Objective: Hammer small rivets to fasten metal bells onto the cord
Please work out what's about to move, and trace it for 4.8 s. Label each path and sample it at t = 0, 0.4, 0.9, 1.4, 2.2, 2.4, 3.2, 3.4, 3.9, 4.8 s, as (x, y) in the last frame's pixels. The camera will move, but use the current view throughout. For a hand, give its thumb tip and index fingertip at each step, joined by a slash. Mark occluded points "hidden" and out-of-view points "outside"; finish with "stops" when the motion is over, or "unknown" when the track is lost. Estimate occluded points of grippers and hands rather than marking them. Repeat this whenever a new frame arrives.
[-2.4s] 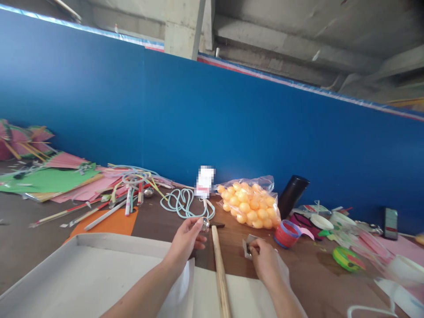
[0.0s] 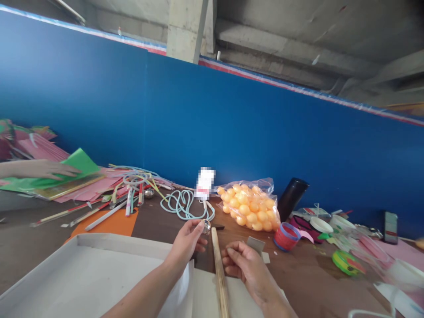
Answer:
small shiny metal bell: (207, 227) (207, 227) (206, 227) (206, 226) (208, 228) (208, 228) (212, 235) stops
left hand: (205, 221)/(205, 224) (205, 220)/(205, 224) (204, 220)/(204, 223) (204, 220)/(203, 223) (207, 221)/(205, 224) (207, 223)/(206, 225) (213, 231)/(211, 231) stops
right hand: (227, 247)/(227, 249) (227, 248)/(227, 251) (226, 250)/(226, 251) (225, 251)/(225, 253) (221, 263)/(219, 263) stops

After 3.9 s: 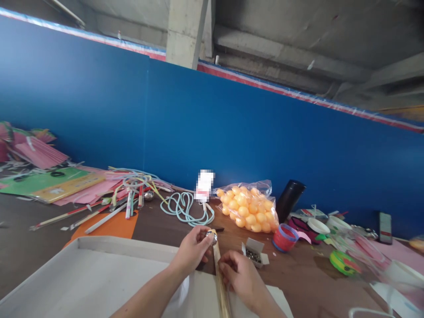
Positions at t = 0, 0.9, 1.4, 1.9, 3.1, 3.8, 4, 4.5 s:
left hand: (214, 233)/(211, 232) (214, 234)/(212, 233) (214, 235)/(212, 234) (210, 228)/(211, 228) stops
right hand: (222, 265)/(220, 267) (222, 265)/(220, 268) (223, 264)/(220, 266) (219, 244)/(218, 244) (219, 233)/(218, 236) (219, 235)/(218, 239) stops

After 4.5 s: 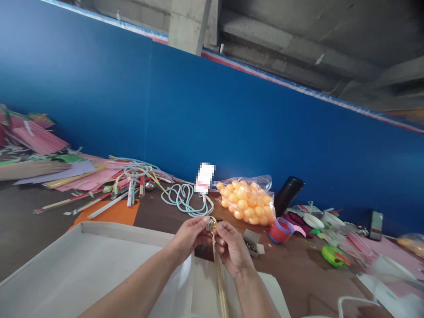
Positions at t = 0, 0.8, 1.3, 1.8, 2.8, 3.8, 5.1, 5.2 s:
small shiny metal bell: (211, 223) (210, 224) (211, 223) (202, 215) (192, 209) stops
small hammer with wooden handle: (219, 267) (219, 267) (219, 267) (221, 264) (224, 251) (220, 252) (214, 254) (215, 253)
left hand: (209, 218)/(215, 222) (210, 221)/(216, 222) (207, 217)/(213, 221) (199, 210)/(201, 214) (193, 207)/(192, 208) (192, 206)/(193, 210) (187, 206)/(189, 210) (186, 206)/(189, 210)
right hand: (220, 225)/(220, 231) (218, 225)/(218, 223) (220, 224)/(216, 222) (216, 251)/(215, 245) (216, 241)/(216, 224) (213, 244)/(213, 225) (210, 248)/(211, 229) (211, 248)/(212, 228)

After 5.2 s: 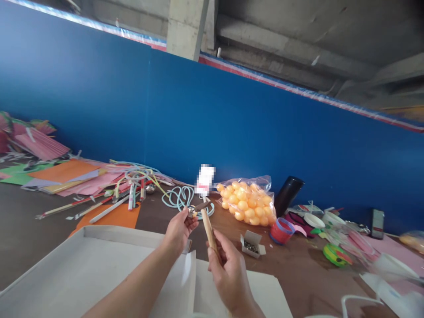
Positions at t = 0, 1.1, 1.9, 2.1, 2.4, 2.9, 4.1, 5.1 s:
small hammer with wooden handle: (216, 254) (217, 255) (219, 253) (218, 253) (218, 253) (216, 254) (216, 254) (212, 265)
left hand: (188, 208)/(190, 212) (190, 208)/(191, 212) (189, 205)/(193, 208) (192, 205)/(193, 209) (192, 205)/(193, 209) (193, 205)/(192, 210) (192, 206)/(193, 210) (198, 209)/(198, 213)
right hand: (213, 249)/(213, 229) (212, 250)/(212, 230) (215, 248)/(217, 230) (214, 249)/(216, 230) (214, 249)/(216, 230) (214, 248)/(214, 229) (213, 244)/(214, 231) (236, 243)/(234, 248)

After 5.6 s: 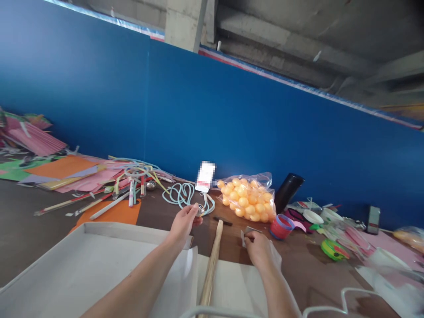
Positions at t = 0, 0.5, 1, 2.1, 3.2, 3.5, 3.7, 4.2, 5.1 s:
right hand: (248, 238)/(245, 238) (249, 239)/(248, 243) (252, 241)/(249, 245) (249, 242)/(249, 246) (255, 243)/(253, 247) (253, 244)/(254, 249) (254, 244)/(254, 249) (257, 246)/(256, 249) (257, 245)/(257, 251)

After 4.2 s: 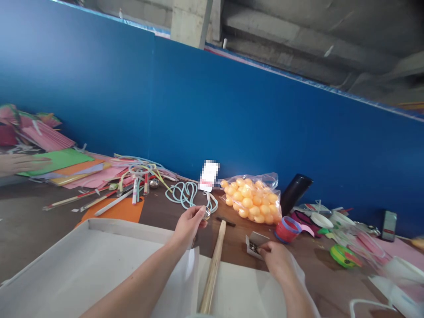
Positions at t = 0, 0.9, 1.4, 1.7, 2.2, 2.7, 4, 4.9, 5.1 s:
small shiny metal bell: (207, 214) (207, 214) (207, 214) (207, 214) (206, 213) (206, 211) (214, 219) stops
small metal rivet: hidden hidden hidden hidden (254, 232) (219, 216) (217, 222) stops
left hand: (206, 207)/(207, 211) (207, 207)/(208, 211) (207, 207)/(208, 211) (207, 207)/(208, 211) (206, 206)/(207, 210) (202, 207)/(206, 203) (212, 214)/(214, 214) stops
right hand: (261, 249)/(260, 252) (261, 248)/(261, 254) (258, 248)/(258, 252) (260, 247)/(259, 252) (255, 231)/(255, 237) (223, 215)/(223, 215) (221, 221)/(219, 224) stops

